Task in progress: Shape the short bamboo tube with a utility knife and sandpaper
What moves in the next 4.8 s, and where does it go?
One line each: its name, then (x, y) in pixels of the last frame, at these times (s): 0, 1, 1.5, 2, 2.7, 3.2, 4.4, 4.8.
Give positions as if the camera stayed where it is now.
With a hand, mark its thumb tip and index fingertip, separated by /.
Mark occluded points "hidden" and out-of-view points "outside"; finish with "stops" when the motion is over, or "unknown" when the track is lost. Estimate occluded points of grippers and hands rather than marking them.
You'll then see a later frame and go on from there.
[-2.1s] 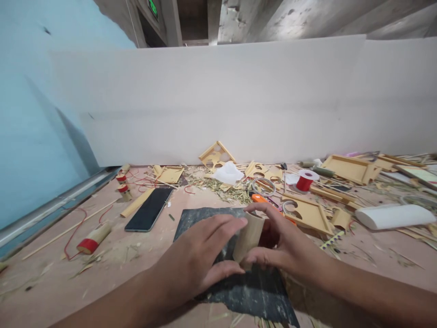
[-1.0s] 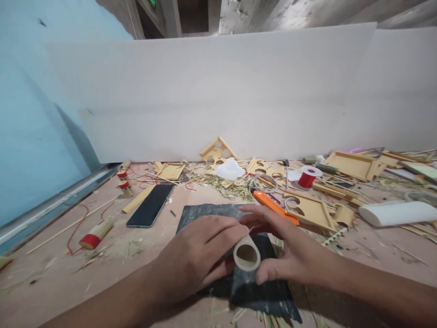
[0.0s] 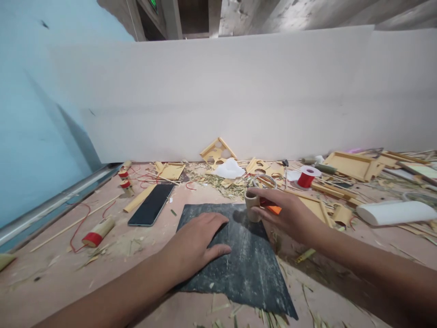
short bamboo tube: (253, 206) (263, 192) (266, 187) (272, 181) (269, 186) (273, 199) (262, 198) (266, 188)
dark sandpaper sheet with tan backing: (231, 256) (222, 253) (222, 233) (199, 163) (216, 167) (242, 181) (240, 179) (223, 175)
left hand: (231, 250)/(232, 225) (229, 219)/(225, 203) (226, 198)/(223, 191) (204, 141)/(196, 137) (186, 190)/(202, 182) (211, 200)/(222, 211) (223, 176)/(219, 173) (215, 166)/(212, 168)
right hand: (254, 209)/(246, 193) (262, 197)/(260, 184) (265, 190)/(265, 179) (271, 179)/(271, 173) (267, 184)/(268, 178) (271, 184)/(256, 194) (264, 209)/(256, 194) (265, 196)/(260, 183)

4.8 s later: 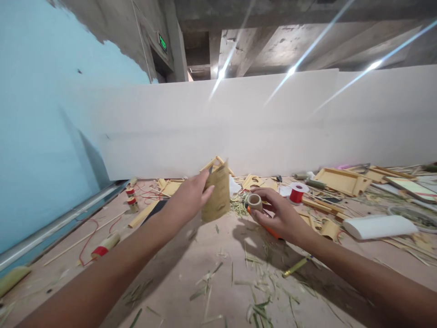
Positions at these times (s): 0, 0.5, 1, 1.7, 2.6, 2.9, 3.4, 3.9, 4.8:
short bamboo tube: (255, 204) (256, 203) (262, 200) (262, 216) (240, 227) (228, 250) (227, 247) (227, 243) (228, 238)
dark sandpaper sheet with tan backing: (216, 193) (214, 195) (217, 179) (203, 269) (227, 270) (217, 279) (217, 275) (228, 270) (228, 271)
left hand: (211, 185)/(208, 187) (207, 185)/(204, 186) (203, 180)/(198, 181) (209, 216)/(208, 226) (223, 303)/(232, 248) (211, 252)/(206, 225) (190, 209)/(191, 198) (223, 239)/(230, 224) (219, 243)/(219, 224)
right hand: (254, 211)/(249, 200) (254, 211)/(250, 200) (258, 196)/(258, 194) (254, 199)/(250, 203) (243, 249)/(237, 211) (235, 276)/(220, 227) (232, 270)/(224, 237) (227, 268)/(225, 230) (224, 262)/(226, 231)

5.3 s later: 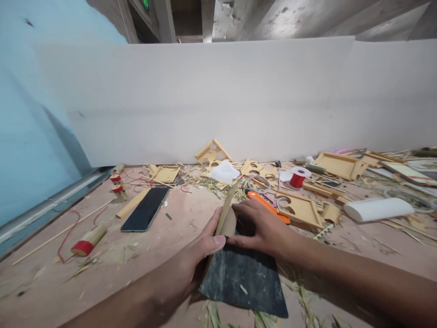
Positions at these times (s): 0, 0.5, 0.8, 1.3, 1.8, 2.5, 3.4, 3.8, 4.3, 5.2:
short bamboo tube: (229, 224) (228, 231) (229, 227) (229, 220) (227, 230) (227, 233) (222, 238) (219, 238) (225, 219) (222, 258)
dark sandpaper sheet with tan backing: (231, 261) (233, 256) (235, 253) (232, 247) (231, 254) (230, 255) (232, 247) (231, 247) (231, 244) (232, 239)
right hand: (227, 251)/(228, 216) (226, 261)/(225, 222) (227, 245)/(228, 217) (227, 246)/(229, 216) (226, 251)/(227, 218) (228, 241)/(227, 208) (224, 257)/(225, 221) (222, 247)/(224, 217) (224, 234)/(226, 208) (228, 299)/(217, 241)

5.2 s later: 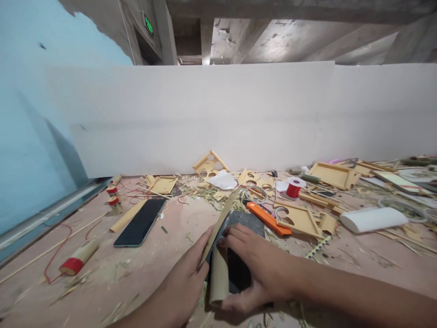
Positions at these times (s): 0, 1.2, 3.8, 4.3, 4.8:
short bamboo tube: (219, 274) (241, 194) (220, 249) (226, 232) (245, 204)
dark sandpaper sheet with tan backing: (230, 253) (233, 247) (227, 263) (231, 259) (231, 257)
left hand: (214, 258)/(216, 227) (213, 250)/(219, 223) (208, 247)/(213, 219) (215, 248)/(220, 224) unknown
right hand: (226, 322)/(215, 256) (239, 206)/(244, 186) (222, 262)/(220, 230) (222, 249)/(226, 228) (239, 218)/(245, 209)

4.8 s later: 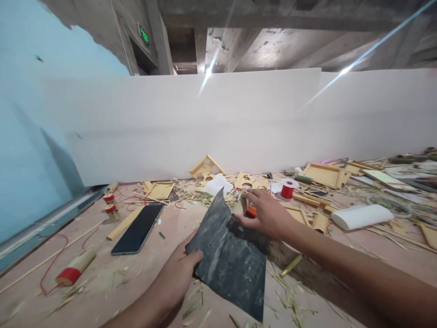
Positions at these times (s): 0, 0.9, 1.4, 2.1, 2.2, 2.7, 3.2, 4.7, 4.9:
short bamboo tube: (240, 207) (223, 230) (218, 244) (222, 239) (226, 230) (227, 232) (218, 248) (218, 232) (212, 254)
dark sandpaper sheet with tan backing: (227, 259) (227, 256) (227, 262) (226, 262) (228, 260) (224, 259) (220, 270) (224, 262) (223, 266)
right hand: (234, 221)/(240, 211) (219, 243)/(227, 225) (221, 255)/(233, 238) (220, 259)/(229, 240) (220, 253)/(230, 237) (227, 250)/(235, 233) (220, 250)/(229, 233) (217, 251)/(226, 236) (215, 253)/(224, 237)

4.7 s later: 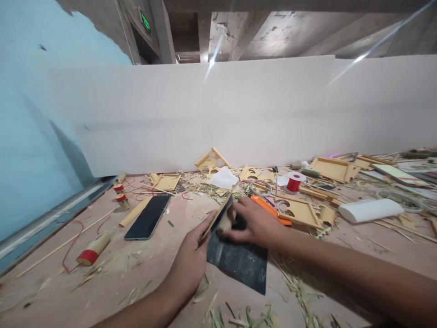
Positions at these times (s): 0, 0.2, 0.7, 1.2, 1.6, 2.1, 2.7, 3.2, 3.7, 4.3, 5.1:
short bamboo tube: (225, 221) (220, 241) (222, 235) (229, 218) (220, 238) (221, 249) (220, 245) (241, 207) (237, 210) (224, 236) (229, 232)
right hand: (224, 239)/(233, 225) (223, 241)/(231, 227) (224, 240)/(232, 226) (224, 237)/(232, 225) (223, 244)/(230, 229) (226, 245)/(233, 229) (224, 254)/(229, 234) (239, 219)/(243, 201) (230, 229)/(235, 213) (224, 249)/(225, 225) (228, 242)/(230, 221)

